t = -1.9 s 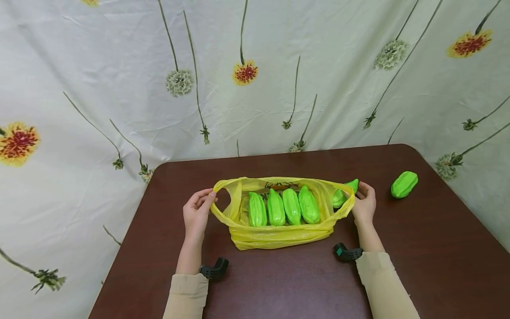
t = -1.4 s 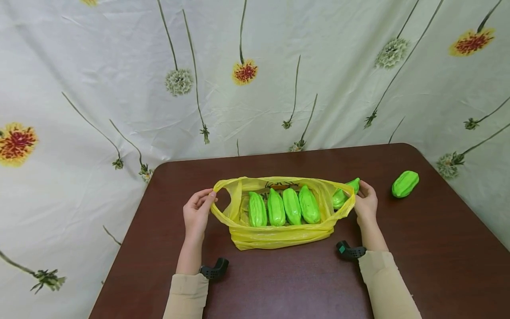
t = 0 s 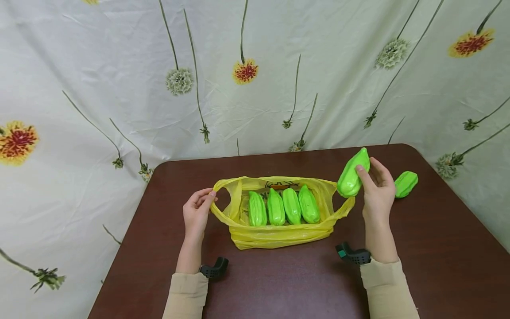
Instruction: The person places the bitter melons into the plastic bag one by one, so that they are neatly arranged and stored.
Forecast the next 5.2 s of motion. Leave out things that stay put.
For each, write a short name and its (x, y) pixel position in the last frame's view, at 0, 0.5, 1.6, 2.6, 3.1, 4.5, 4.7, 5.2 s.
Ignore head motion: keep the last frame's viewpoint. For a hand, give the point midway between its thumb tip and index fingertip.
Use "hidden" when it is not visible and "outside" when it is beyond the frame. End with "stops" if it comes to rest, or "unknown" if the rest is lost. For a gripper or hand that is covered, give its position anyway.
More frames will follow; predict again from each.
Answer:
green bitter melon with pointed tip: (353, 173) (309, 179) (271, 201) (267, 204) stops
right hand: (353, 162) (306, 166) (261, 187) (268, 182) (297, 170) (386, 172) (391, 176) (394, 180)

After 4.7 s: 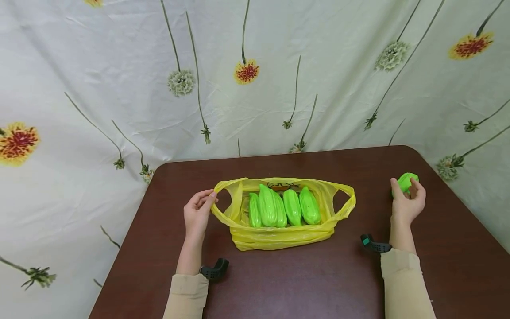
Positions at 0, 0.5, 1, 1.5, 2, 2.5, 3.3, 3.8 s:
green bitter melon with blunt end: (406, 184) (406, 186) (406, 185) (406, 185) (402, 187) (387, 173) (344, 168) (309, 181)
right hand: (391, 177) (395, 182) (396, 179) (396, 182) (394, 185) (380, 171) (338, 165) (304, 179)

